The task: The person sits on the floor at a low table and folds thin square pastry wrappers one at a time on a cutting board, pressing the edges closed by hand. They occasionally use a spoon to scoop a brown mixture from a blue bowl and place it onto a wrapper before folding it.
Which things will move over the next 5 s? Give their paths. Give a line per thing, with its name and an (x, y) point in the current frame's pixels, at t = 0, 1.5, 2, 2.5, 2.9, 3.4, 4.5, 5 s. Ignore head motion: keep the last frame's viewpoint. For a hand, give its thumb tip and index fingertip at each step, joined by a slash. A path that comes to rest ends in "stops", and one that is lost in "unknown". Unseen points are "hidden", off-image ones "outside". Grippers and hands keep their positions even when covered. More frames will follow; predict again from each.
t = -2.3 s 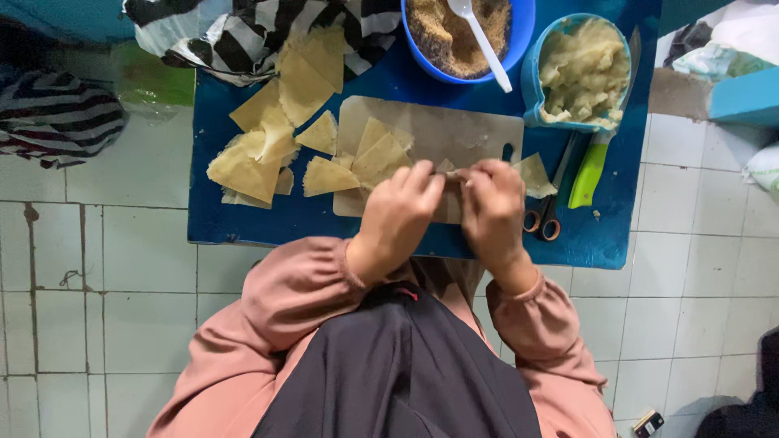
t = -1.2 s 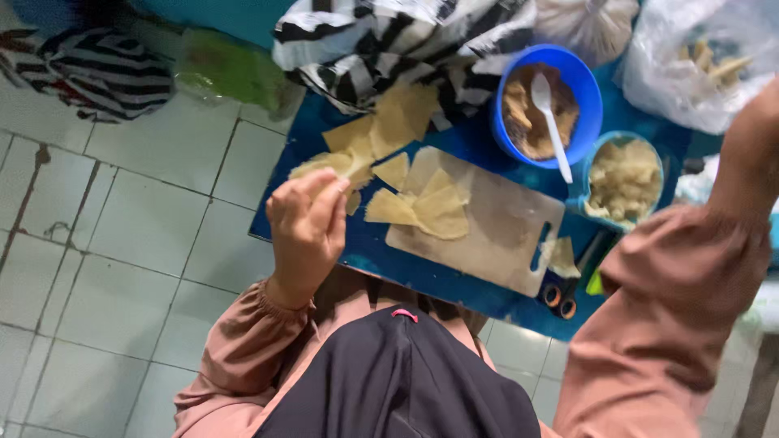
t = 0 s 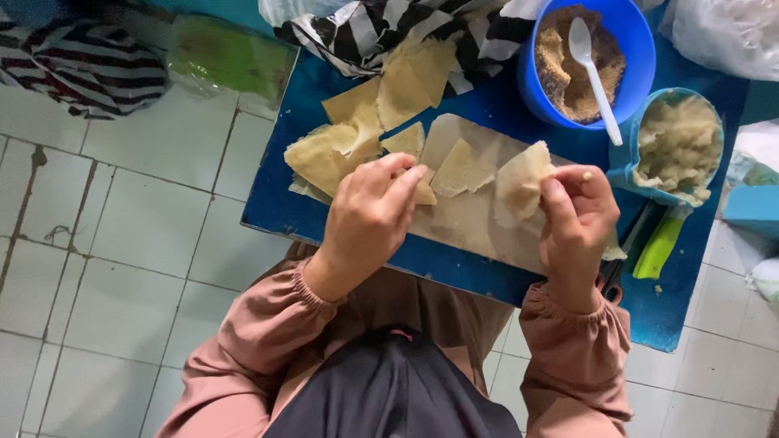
thin pastry wrapper: (521, 183) (550, 155) (531, 173) (513, 190) (499, 203) (525, 204) stops
thin pastry wrapper: (460, 170) (483, 106) (452, 190) (435, 117) stops
thin pastry wrapper: (421, 191) (421, 191) (421, 191) (421, 191) (421, 191) (421, 177) (386, 171) (496, 233)
left hand: (416, 192)/(420, 170) (491, 87)/(515, 35) (456, 175)/(465, 119) (517, 202)/(540, 170) (486, 178)/(502, 156) (412, 187)/(408, 169) (342, 168)/(359, 150) (495, 241)/(503, 223)
right hand: (552, 185)/(554, 181) (552, 164)/(561, 161) (499, 195)/(471, 168) (528, 206)/(533, 199) (515, 192)/(520, 180) (435, 175)/(427, 174) (410, 173)/(403, 140) (512, 243)/(510, 238)

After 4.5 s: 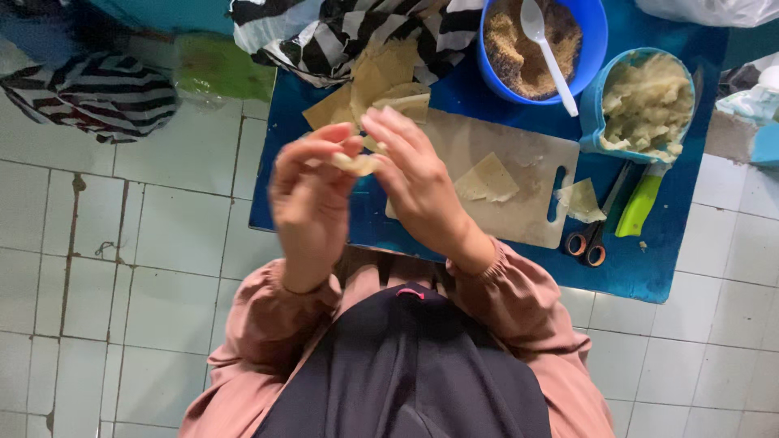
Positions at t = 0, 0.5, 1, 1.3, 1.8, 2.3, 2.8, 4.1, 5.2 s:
white plastic spoon: (548, 55) (548, 55) (548, 55) (548, 55) (548, 55) (548, 55) (548, 55) (600, 78) (540, 193)
thin pastry wrapper: (355, 162) (472, 207) hidden hidden hidden hidden hidden hidden hidden
left hand: (318, 164)/(329, 146) (475, 212)/(481, 195) (472, 197)/(474, 181) (467, 197)/(474, 191) (463, 215)/(477, 197) (465, 193)/(458, 183) (464, 195)/(462, 183) (474, 200)/(474, 184) (470, 197)/(472, 164)
right hand: (382, 160)/(373, 131) (494, 213)/(492, 208) (533, 192)/(541, 184) (613, 169)/(617, 156) (509, 194)/(494, 159) (605, 202)/(604, 145) (577, 129)/(594, 111) (643, 65)/(626, 67) (547, 220)/(553, 213)

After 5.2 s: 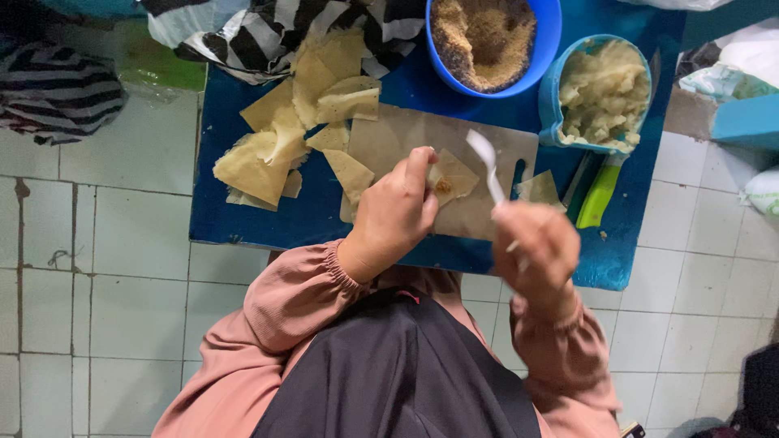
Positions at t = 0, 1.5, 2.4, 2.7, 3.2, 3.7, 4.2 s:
white plastic spoon: (495, 189) (503, 36) stops
left hand: (429, 192)/(429, 158) (413, 207)/(421, 195) (429, 179)/(426, 169) (421, 200)/(418, 195) (425, 185)/(428, 180) (429, 177)/(424, 169) (427, 181)/(443, 158)
right hand: (504, 215)/(508, 209) (447, 195)/(450, 181) (451, 187)/(458, 185) (445, 189)/(455, 185) (450, 191)/(452, 182) (444, 187)/(449, 174) (450, 187)/(453, 171)

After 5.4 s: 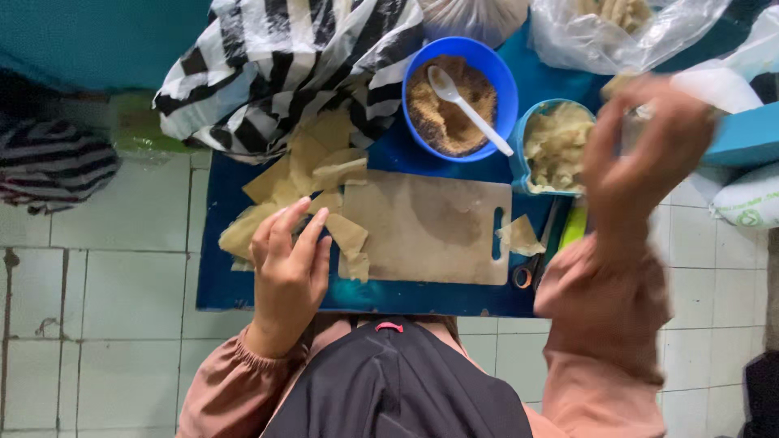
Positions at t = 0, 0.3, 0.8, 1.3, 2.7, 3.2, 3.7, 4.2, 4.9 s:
thin pastry wrapper: (341, 170) (341, 170) (332, 178) (388, 235) (425, 214) (426, 211) (424, 213) (430, 210) (430, 210)
left hand: (327, 240)/(325, 208) (304, 223)/(299, 199) (313, 219)/(323, 202) (398, 232)/(396, 197) (409, 244)/(407, 219) (404, 252)/(414, 220) stops
right hand: (621, 109)/(622, 107) (565, 95)/(563, 97) (349, 173)/(339, 163) (424, 238)/(411, 212) (520, 208)/(527, 206) (462, 214)/(445, 180) (453, 203)/(420, 172) (471, 200)/(453, 163) (474, 200)/(459, 171)

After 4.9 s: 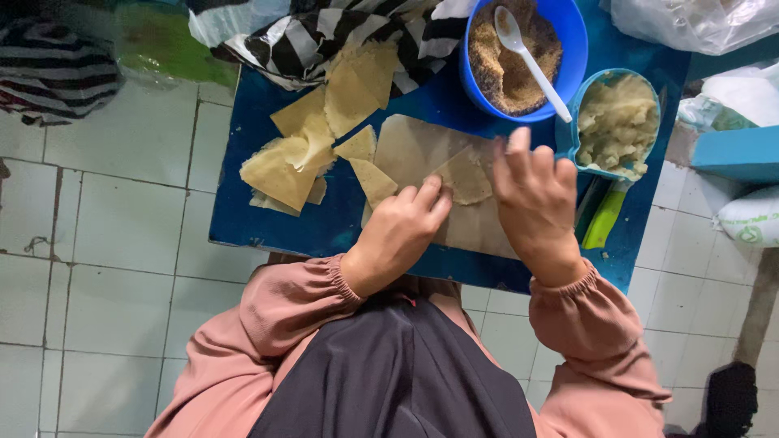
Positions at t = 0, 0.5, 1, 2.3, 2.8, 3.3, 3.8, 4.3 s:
white plastic spoon: (532, 63) (532, 63) (529, 67) (577, 110) (568, 138) (478, 211) (553, 115) (531, 61)
left hand: (428, 217)/(443, 187) (417, 210)/(434, 174) (435, 184)/(438, 173) (438, 190)/(447, 163) (439, 193)/(444, 164) (436, 193)/(444, 162) (448, 194)/(459, 164) (447, 200)/(450, 189)
right hand: (512, 172)/(503, 138) (578, 213)/(598, 156) (546, 118)/(569, 102) (619, 109)/(601, 110) (621, 151)/(604, 146) (491, 249)/(490, 234) (581, 169)/(587, 155) (479, 194)/(493, 189)

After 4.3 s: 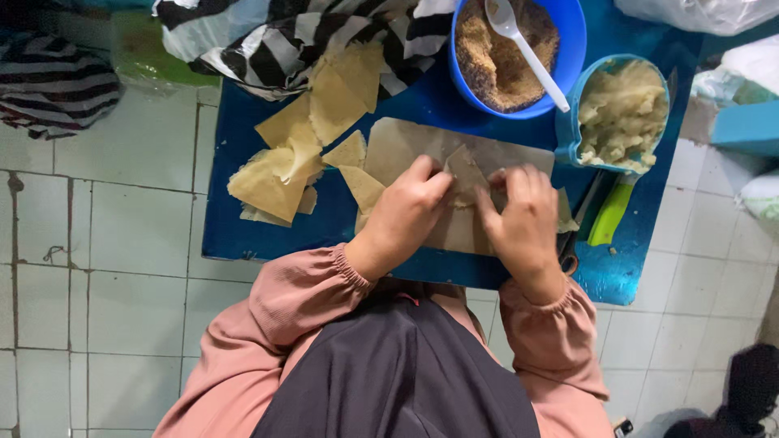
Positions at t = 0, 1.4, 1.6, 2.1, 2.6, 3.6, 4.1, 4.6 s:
thin pastry wrapper: (463, 176) (457, 164) (454, 160) (459, 153) (465, 161) (448, 174) hidden hidden
left hand: (445, 198)/(448, 187) (438, 207)/(443, 193) (438, 184)/(445, 175) (430, 174)/(432, 170) (448, 176)/(460, 162) (427, 197)/(438, 165) (356, 168)/(349, 117) (335, 154)/(331, 144)
right hand: (479, 190)/(493, 184) (465, 186)/(467, 183) (462, 180)/(470, 175) (461, 177)/(466, 170) (465, 177)/(468, 165) (457, 199)/(458, 168) (620, 87)/(635, 85) (397, 184)/(406, 167)

